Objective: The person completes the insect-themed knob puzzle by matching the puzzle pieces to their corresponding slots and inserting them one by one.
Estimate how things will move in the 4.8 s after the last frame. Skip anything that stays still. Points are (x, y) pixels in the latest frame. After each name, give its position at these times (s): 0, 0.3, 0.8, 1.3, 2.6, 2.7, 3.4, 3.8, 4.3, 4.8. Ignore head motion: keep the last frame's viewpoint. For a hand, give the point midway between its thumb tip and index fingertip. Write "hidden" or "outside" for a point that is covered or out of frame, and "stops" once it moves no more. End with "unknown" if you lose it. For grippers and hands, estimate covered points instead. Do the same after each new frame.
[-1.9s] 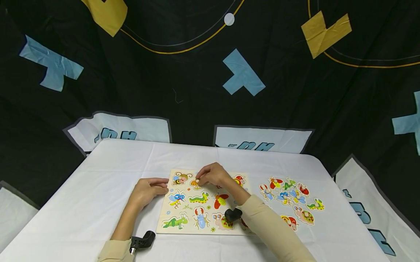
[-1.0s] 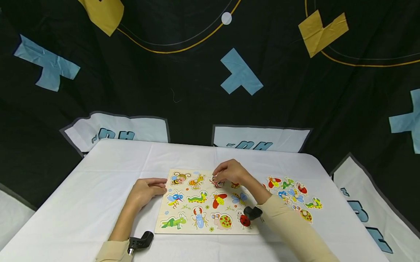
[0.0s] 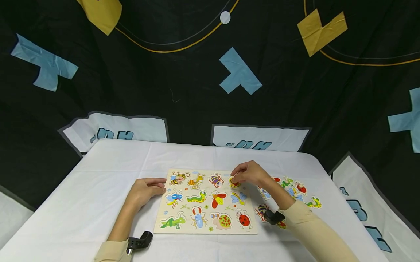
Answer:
right hand: (227, 177) (234, 180) (243, 185) (248, 191) (257, 207) (258, 208) (258, 212) stops

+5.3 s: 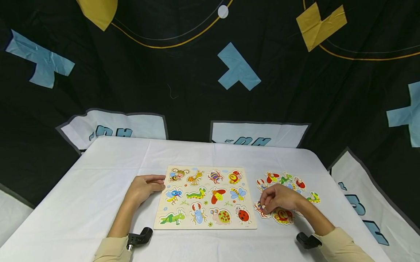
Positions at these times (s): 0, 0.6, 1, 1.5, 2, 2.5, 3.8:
striped spider puzzle piece: (263, 209) (263, 208) (262, 205) (257, 198) (255, 192) (253, 187) (242, 177)
right hand: (257, 208) (257, 205) (256, 202) (252, 196) (248, 190) (247, 186) (235, 175)

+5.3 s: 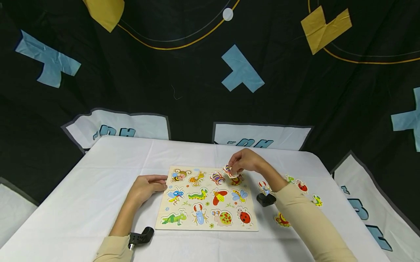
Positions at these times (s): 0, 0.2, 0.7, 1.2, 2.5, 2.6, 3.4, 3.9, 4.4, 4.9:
striped spider puzzle piece: (231, 172) (228, 172) (224, 171) (221, 172) (217, 178) stops
right hand: (225, 170) (223, 169) (219, 169) (215, 170) (213, 175) stops

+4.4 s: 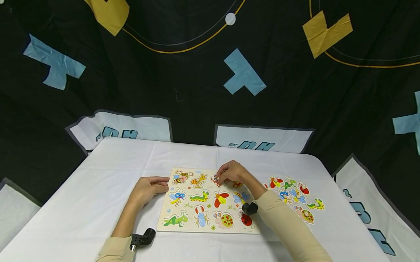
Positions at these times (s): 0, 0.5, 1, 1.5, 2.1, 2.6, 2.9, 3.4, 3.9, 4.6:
right hand: (212, 179) (212, 179) (213, 178) (214, 178) (221, 180) (227, 180) (231, 180) (241, 182) (252, 180) (261, 184)

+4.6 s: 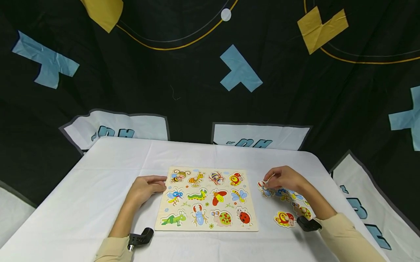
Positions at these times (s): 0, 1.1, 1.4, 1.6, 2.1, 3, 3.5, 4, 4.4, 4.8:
right hand: (259, 182) (269, 199) (272, 204) (274, 208) (277, 214) stops

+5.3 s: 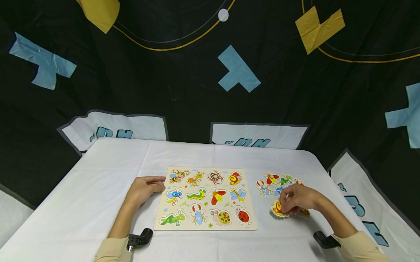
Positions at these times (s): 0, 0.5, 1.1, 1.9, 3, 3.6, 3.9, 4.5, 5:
red and yellow butterfly puzzle piece: (281, 209) (277, 205) (273, 201) (266, 195) (257, 187) (253, 183) (250, 181) (245, 178) (240, 177)
right hand: (275, 207) (272, 203) (267, 199) (261, 193) (251, 184) (247, 180) (245, 178) (240, 175) (236, 174)

